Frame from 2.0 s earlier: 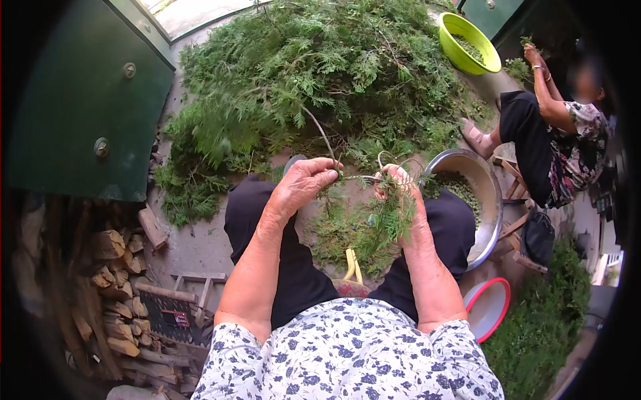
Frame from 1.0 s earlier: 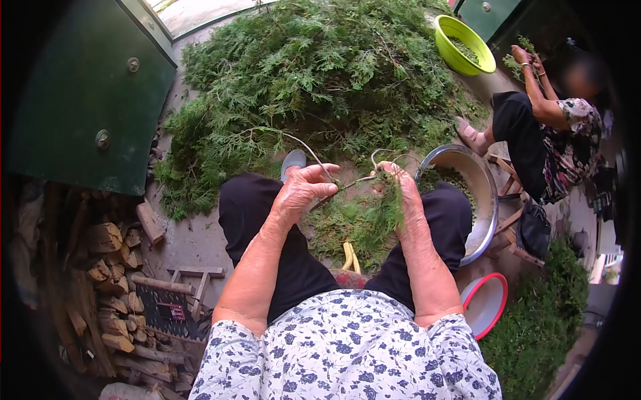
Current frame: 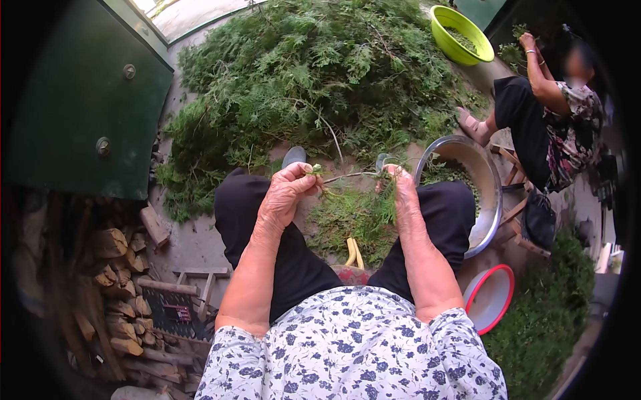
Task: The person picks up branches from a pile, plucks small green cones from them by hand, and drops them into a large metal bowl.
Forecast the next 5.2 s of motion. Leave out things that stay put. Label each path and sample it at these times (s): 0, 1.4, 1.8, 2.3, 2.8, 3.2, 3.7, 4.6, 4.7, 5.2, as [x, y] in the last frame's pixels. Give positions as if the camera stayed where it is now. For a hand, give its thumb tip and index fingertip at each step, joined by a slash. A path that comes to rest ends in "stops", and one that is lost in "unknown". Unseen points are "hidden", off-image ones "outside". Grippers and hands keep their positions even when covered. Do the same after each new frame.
forked leafy cypress branch: [379, 190] [348, 210] stops
small cypress twig with cones: [319, 177] [329, 179] [330, 176] [330, 180] [329, 177] [337, 181] [335, 179] hidden hidden hidden
left hand: [314, 176]/[312, 171] [309, 159]/[311, 166] [311, 160]/[312, 165] [316, 169]/[315, 171] [311, 169]/[314, 175] [320, 170]/[322, 174] [320, 167]/[321, 172] [323, 181]/[323, 176] [331, 195]/[332, 194] [331, 234]/[333, 234]
right hand: [387, 165]/[382, 167] [351, 199]/[347, 183] [336, 192]/[332, 185] [335, 195]/[331, 193] [348, 192]/[349, 189] [347, 185]/[340, 180] [353, 188]/[349, 187] [478, 175]/[477, 162] [489, 179]/[489, 170] [378, 184]/[379, 179]

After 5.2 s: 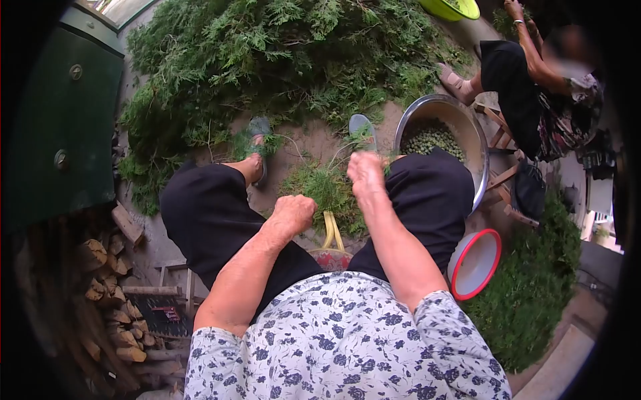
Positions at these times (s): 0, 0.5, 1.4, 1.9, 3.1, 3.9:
leafy cypress sprig with cones: hidden [321, 176] [289, 126] [290, 163] [298, 200] [306, 202]
left hand: [303, 218]/[306, 216] [313, 225]/[316, 223] [277, 119]/[271, 105] [297, 150]/[294, 135] [310, 179]/[308, 180] [305, 178]/[308, 179]
right hand: [353, 155]/[353, 148] [325, 164]/[329, 164] [332, 188]/[322, 170] [357, 131]/[352, 118] [338, 156]/[334, 149] [350, 146]/[347, 145]

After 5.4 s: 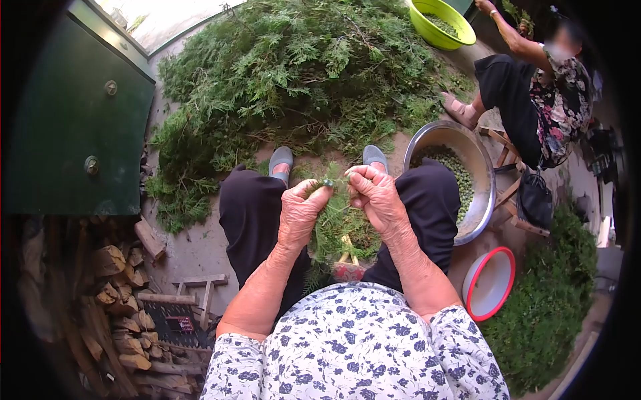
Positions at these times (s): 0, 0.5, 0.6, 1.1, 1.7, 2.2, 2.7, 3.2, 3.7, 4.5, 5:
forked leafy cypress branch: [335, 220] [335, 220] [335, 220] [335, 220] [330, 216] [353, 173] [368, 186] [370, 186] [371, 175] [348, 176] [336, 151]
leafy cypress sprig with cones: [325, 208] [328, 207] [328, 208] [280, 200] [291, 179] hidden hidden hidden hidden hidden hidden
left hand: [329, 187]/[330, 191] [333, 191]/[329, 189] [336, 192]/[331, 196] [277, 157]/[294, 156] [282, 125]/[304, 117] [252, 139]/[258, 136] [337, 210]/[341, 217] [358, 210]/[349, 206] [370, 173]/[356, 183] [244, 172]/[249, 174] [291, 227]/[286, 228]
right hand: [354, 175]/[350, 175] [337, 185]/[338, 174] [336, 183]/[336, 175] [485, 166]/[489, 155] [335, 221]/[327, 211] [361, 176]/[356, 160] [372, 157]/[373, 157] [373, 153]/[374, 162] [369, 157]/[363, 158] [417, 129]/[407, 127] [426, 111]/[416, 108]

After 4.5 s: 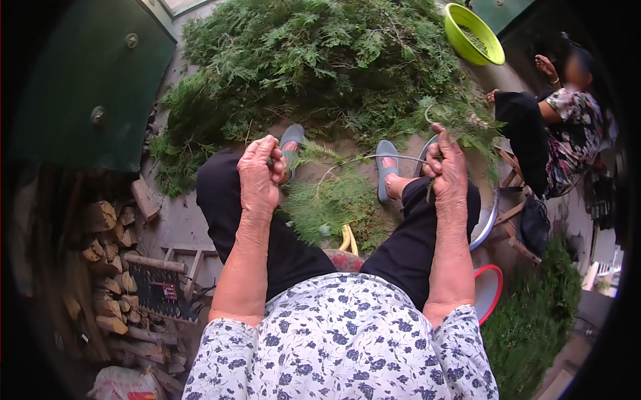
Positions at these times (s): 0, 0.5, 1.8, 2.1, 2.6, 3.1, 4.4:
forked leafy cypress branch: [386, 160] [379, 134] [393, 164] [452, 147] [416, 136] [411, 130] [441, 127]
handful of green cones: [270, 162] hidden [290, 209] [270, 212] [327, 201] [343, 210] hidden
left hand: [267, 139]/[271, 143] [306, 204]/[300, 205] [291, 206]/[294, 203] [269, 204]/[271, 195] [321, 168]/[339, 178] [335, 178]/[360, 186] [241, 154]/[252, 155]
right hand: [444, 131]/[435, 128] [457, 116]/[446, 111] [482, 130]/[470, 123] [502, 133]/[491, 123] [492, 128]/[481, 117] [493, 128]/[483, 117] [487, 120]/[474, 113]

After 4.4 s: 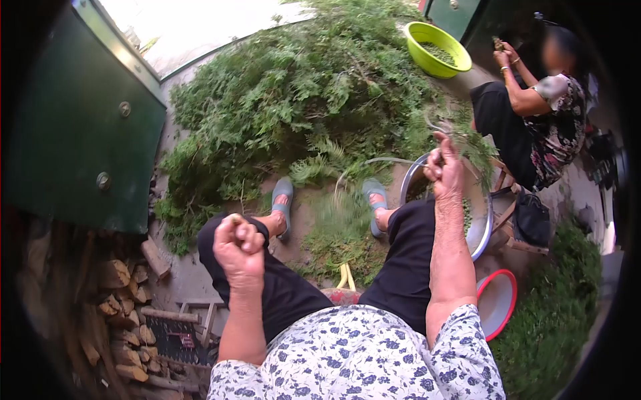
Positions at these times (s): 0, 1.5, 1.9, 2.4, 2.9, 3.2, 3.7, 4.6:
handful of green cones: hidden [254, 114] [301, 113] [432, 175] hidden hidden hidden hidden
left hand: [228, 218]/[237, 219] [232, 101]/[251, 99] [276, 86]/[306, 93] [285, 86]/[302, 91] [272, 92]/[283, 94] [282, 96]/[297, 95] [295, 96]/[301, 98] [270, 84]/[275, 79]
right hand: [445, 140]/[432, 136] outside [318, 105]/[306, 116] [430, 161]/[428, 164] [368, 174]/[367, 174] [353, 185]/[360, 181] [378, 164]/[380, 161] [303, 143]/[297, 137]

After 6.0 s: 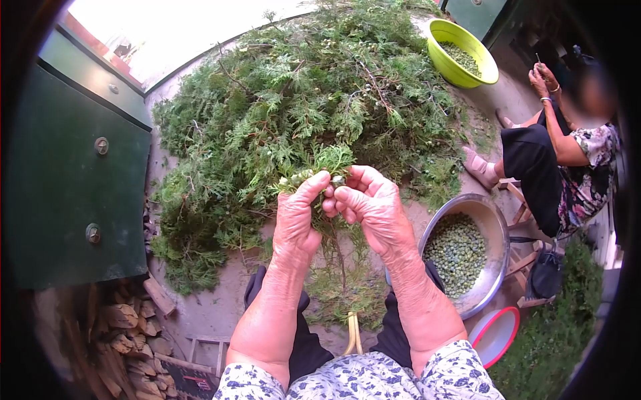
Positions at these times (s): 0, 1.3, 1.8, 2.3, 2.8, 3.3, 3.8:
brown-stemmed cypress sprig with cones: [325, 185] [334, 187] [332, 181] [337, 184] [335, 181] [336, 187] [338, 192]
left hand: [321, 174]/[321, 178] [340, 187]/[335, 173] [339, 189]/[338, 181] [349, 200]/[340, 173] [342, 193]/[341, 182] [335, 189]/[335, 188] [342, 192]/[342, 191]
right hand: [345, 185]/[345, 174] [350, 186]/[348, 174] [363, 164]/[357, 164] [335, 201]/[337, 183] [344, 187]/[347, 182] [369, 163]/[365, 160] [347, 183]/[346, 180]

